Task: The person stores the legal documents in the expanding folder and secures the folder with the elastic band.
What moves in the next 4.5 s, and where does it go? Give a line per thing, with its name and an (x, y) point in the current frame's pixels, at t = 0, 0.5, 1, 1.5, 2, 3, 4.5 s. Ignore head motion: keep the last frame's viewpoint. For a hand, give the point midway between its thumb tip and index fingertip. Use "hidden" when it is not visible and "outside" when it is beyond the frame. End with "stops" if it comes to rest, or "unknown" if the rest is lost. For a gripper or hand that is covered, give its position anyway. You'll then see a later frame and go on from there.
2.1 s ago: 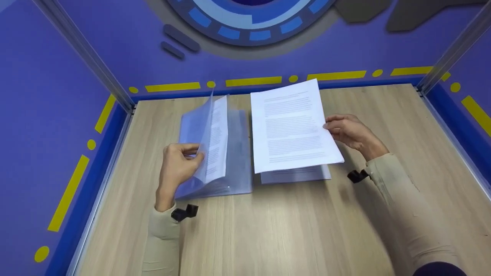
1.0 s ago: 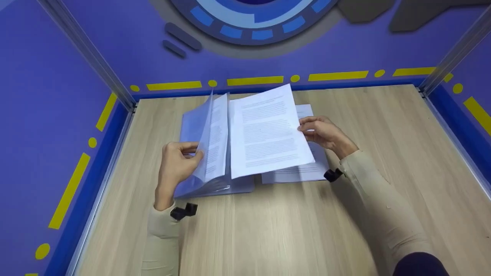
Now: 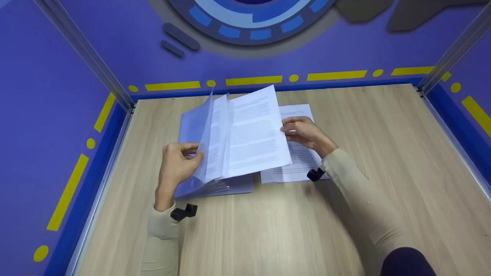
white printed document: (250, 135) (244, 136) (240, 137) (237, 138) (235, 138) (235, 136) (229, 137)
right hand: (282, 130) (273, 131) (263, 132) (254, 133) (249, 133) (249, 130) (233, 138)

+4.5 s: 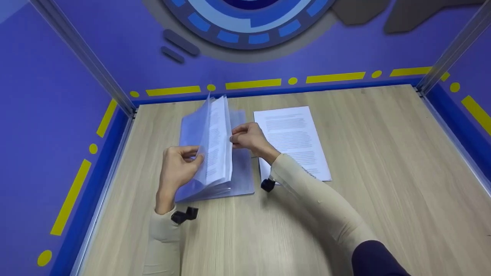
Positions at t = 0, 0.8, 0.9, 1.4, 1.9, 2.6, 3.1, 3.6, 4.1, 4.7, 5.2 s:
right hand: (233, 141) (239, 139) (241, 138) (252, 136) (265, 137) (288, 137) (301, 138) (312, 139) (315, 141) stops

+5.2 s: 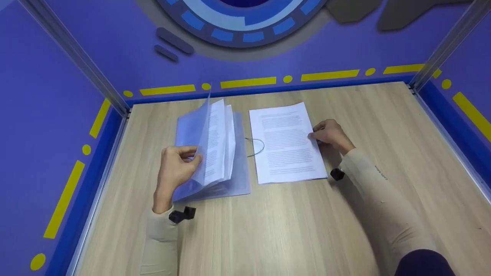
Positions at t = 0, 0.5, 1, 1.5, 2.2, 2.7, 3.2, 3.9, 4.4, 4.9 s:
stack of white printed documents: (286, 142) (287, 141) (290, 141) (299, 138) (301, 135) (287, 135) (277, 136) (268, 135) (262, 136) (255, 136)
right hand: (314, 138) (315, 140) (317, 139) (326, 138) (328, 135) (314, 136) (305, 136) (298, 135) (291, 134) (285, 133)

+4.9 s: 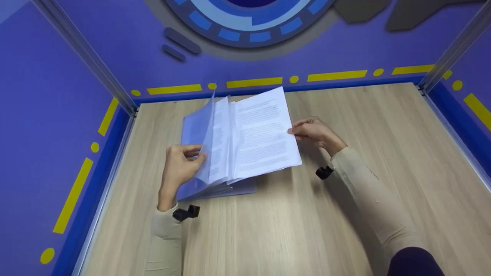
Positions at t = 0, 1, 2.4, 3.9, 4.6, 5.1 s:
stack of white printed documents: (260, 136) (252, 138) (245, 142) (238, 145) (240, 148) (240, 148)
left hand: (208, 154) (208, 153) (210, 153) (212, 154) (224, 157) (233, 158)
right hand: (291, 134) (279, 136) (256, 142) (242, 145) (255, 143) (261, 139)

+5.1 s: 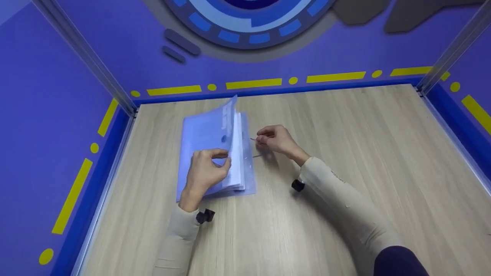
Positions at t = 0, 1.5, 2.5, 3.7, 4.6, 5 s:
left hand: (233, 159) (237, 172) unknown
right hand: (261, 140) (274, 146) (263, 151) (243, 147) (234, 151) (234, 151)

